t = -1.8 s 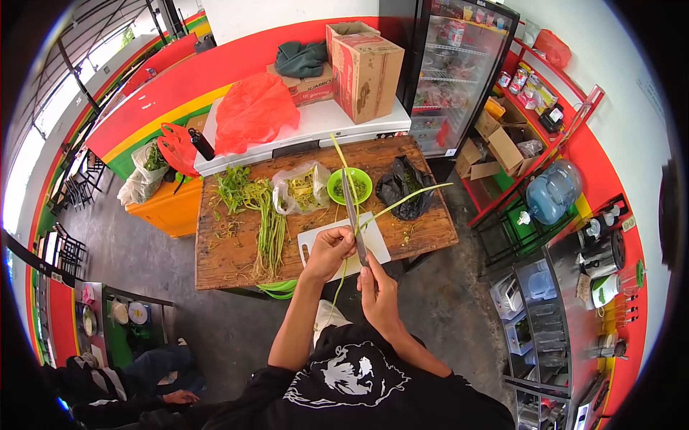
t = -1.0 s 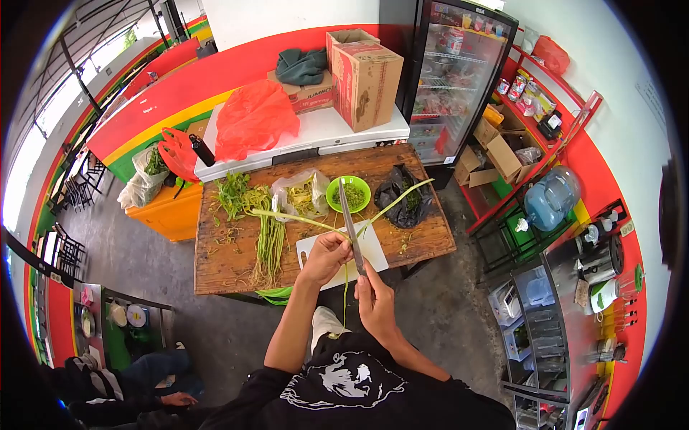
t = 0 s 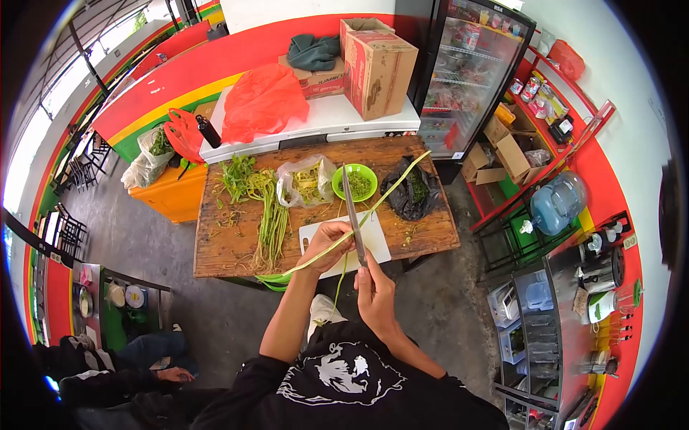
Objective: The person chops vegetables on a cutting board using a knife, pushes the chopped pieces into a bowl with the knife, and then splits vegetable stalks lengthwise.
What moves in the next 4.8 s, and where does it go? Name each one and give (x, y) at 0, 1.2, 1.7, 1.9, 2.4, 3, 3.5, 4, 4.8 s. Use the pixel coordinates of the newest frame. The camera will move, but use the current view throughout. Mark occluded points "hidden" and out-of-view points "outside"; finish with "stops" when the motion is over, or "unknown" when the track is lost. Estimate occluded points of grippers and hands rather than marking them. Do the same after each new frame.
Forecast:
long green vegetable stalk: (354, 231) (363, 231) (362, 231) (358, 233) (357, 237) (358, 240) (361, 239) (358, 238) (360, 244)

